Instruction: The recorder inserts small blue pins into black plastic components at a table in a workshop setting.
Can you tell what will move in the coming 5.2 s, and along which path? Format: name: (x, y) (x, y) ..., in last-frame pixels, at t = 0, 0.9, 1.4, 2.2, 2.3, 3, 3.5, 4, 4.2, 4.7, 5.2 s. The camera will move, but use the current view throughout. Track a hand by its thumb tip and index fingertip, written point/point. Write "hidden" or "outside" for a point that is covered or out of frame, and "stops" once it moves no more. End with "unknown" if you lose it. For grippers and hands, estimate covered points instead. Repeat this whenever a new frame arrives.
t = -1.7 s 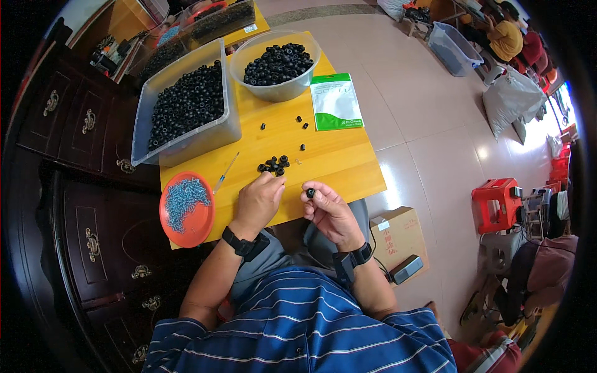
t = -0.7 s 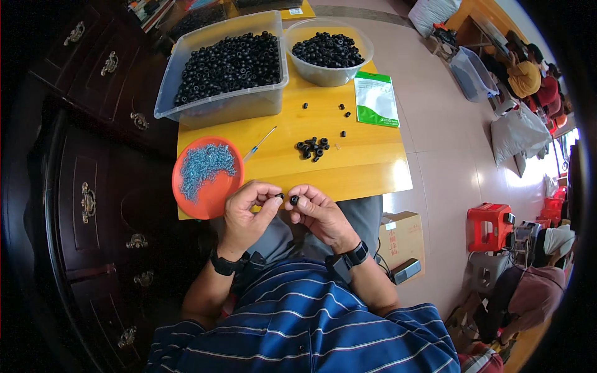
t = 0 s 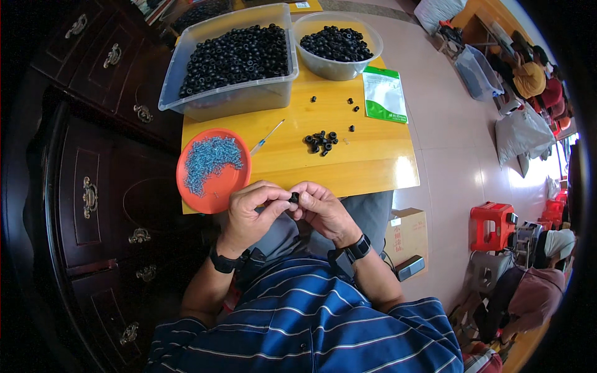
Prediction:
round black plastic cap: (295, 198) (294, 214) (296, 204) (292, 213) (294, 213) (276, 210) (260, 199) (265, 198) (276, 202) (284, 204) (285, 202)
left hand: (287, 204)/(287, 197) (295, 226)/(296, 202) (298, 216)/(296, 194) (295, 219)/(294, 206) (294, 219)/(294, 206) (284, 222)/(280, 205) (243, 198)/(267, 207) (248, 198)/(270, 204) (263, 202)/(276, 204) (274, 203)/(288, 202) (270, 196)/(285, 204)
right hand: (304, 193)/(291, 193) (300, 204)/(288, 214) (307, 192)/(285, 204) (304, 202)/(283, 210) (306, 202)/(283, 210) (304, 195)/(286, 208) (303, 188)/(290, 198) (303, 186)/(291, 196) (301, 189)/(291, 191) (288, 216)/(280, 197) (289, 211)/(281, 198)

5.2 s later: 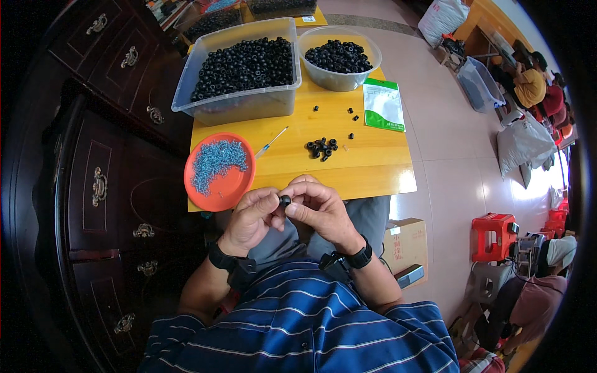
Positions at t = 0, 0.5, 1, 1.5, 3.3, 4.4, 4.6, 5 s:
round black plastic cap: (285, 200) (285, 203) (281, 205) (285, 199) (289, 198) (320, 137) (354, 64) hidden
left hand: (271, 194)/(285, 203) (276, 203)/(286, 203) (277, 206)/(283, 205) (279, 205)/(279, 199) (280, 199)/(282, 192) (277, 183)/(277, 172) (269, 184)/(270, 176) (220, 182)/(221, 178)
right hand: (288, 210)/(282, 197) (288, 210)/(282, 195) (283, 211)/(277, 198) (286, 209)/(282, 196) (292, 204)/(285, 198) (324, 139)/(322, 137) (354, 72)/(355, 66) (356, 135)/(355, 132)

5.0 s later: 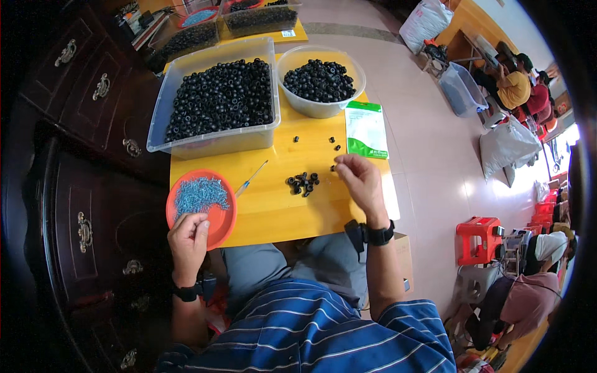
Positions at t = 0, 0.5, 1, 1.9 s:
left hand: (204, 221)/(204, 217) (215, 225)/(214, 219) (219, 217)/(221, 209) (222, 217)/(223, 211)
right hand: (339, 166)/(338, 161) (326, 193)/(325, 190) (320, 194)/(321, 190) (314, 194)/(315, 186)

